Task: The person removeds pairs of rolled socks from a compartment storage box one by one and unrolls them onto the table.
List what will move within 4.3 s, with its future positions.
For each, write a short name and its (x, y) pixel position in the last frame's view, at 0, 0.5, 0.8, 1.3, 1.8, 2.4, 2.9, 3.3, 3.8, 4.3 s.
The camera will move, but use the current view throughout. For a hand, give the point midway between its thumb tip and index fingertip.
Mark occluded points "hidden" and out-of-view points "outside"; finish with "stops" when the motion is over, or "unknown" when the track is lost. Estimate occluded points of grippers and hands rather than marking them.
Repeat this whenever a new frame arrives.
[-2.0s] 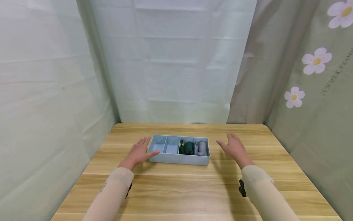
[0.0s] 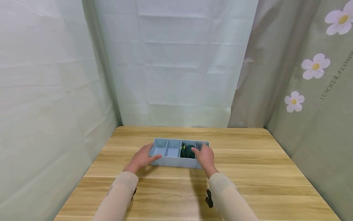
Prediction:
gray sock with blue logo: (199, 147) (199, 147) (199, 147) (199, 148) (201, 147) (200, 145) (202, 145) (203, 144) (200, 142) (190, 144)
left hand: (151, 149) (150, 149) (151, 149) (150, 149) (150, 149) (151, 149) (151, 149) (156, 147) (164, 141) (172, 132)
right hand: (192, 147) (192, 149) (193, 151) (194, 154) (194, 154) (197, 144) (200, 141) (201, 138) (196, 136) (185, 138)

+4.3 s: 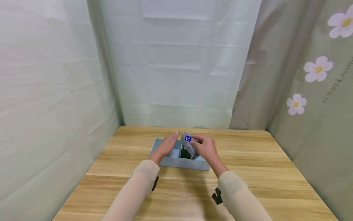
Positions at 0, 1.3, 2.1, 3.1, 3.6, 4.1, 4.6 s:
gray sock with blue logo: (189, 145) (191, 151) (218, 159) (230, 175) (232, 175) (231, 179) (232, 179)
left hand: (173, 133) (181, 146) (199, 154) (210, 174) (220, 179) (223, 192) (227, 192)
right hand: (185, 139) (185, 145) (212, 155) (228, 166) (229, 169) (229, 174) (229, 170)

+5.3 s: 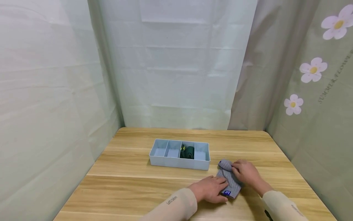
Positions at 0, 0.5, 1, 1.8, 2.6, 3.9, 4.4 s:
gray sock with blue logo: (231, 179) (230, 179) (230, 178) (230, 178) (230, 177) (229, 173) (228, 172)
right hand: (226, 167) (226, 167) (227, 162) (227, 163) (224, 159) stops

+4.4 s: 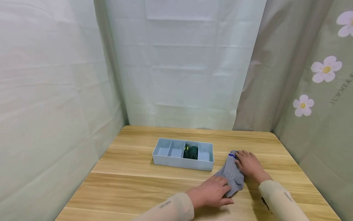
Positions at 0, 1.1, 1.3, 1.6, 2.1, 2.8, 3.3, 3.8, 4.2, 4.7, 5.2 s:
gray sock with blue logo: (232, 174) (234, 176) (235, 177) (238, 179) (240, 179) (241, 177) (242, 177) (238, 174) (238, 173) (236, 172) (234, 175)
left hand: (226, 196) (216, 193) (216, 193) (216, 192) (222, 188) (223, 185) (223, 182) (235, 189) (230, 189) (224, 183) (227, 185)
right hand: (230, 159) (243, 171) (245, 174) (250, 179) (250, 175) (249, 182) (250, 185) (245, 179) (241, 183) (237, 184) (234, 185)

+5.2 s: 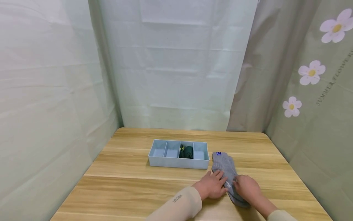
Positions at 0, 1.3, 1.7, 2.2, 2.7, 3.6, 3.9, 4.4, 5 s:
gray sock with blue logo: (228, 174) (230, 178) (229, 178) (231, 178) (232, 178) (235, 177) (237, 178) (246, 179) (254, 182)
right hand: (229, 184) (226, 167) (224, 168) (224, 170) (226, 169) (230, 168) (233, 169) (245, 173) (246, 173)

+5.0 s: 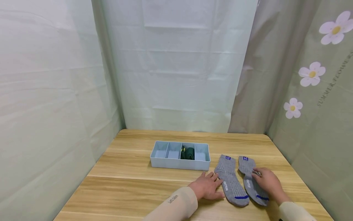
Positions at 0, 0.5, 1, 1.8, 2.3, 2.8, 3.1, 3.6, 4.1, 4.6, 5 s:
right hand: (248, 174) (241, 180) (243, 177) (235, 164) (230, 160) (219, 152) (211, 151) (202, 152) (200, 155) stops

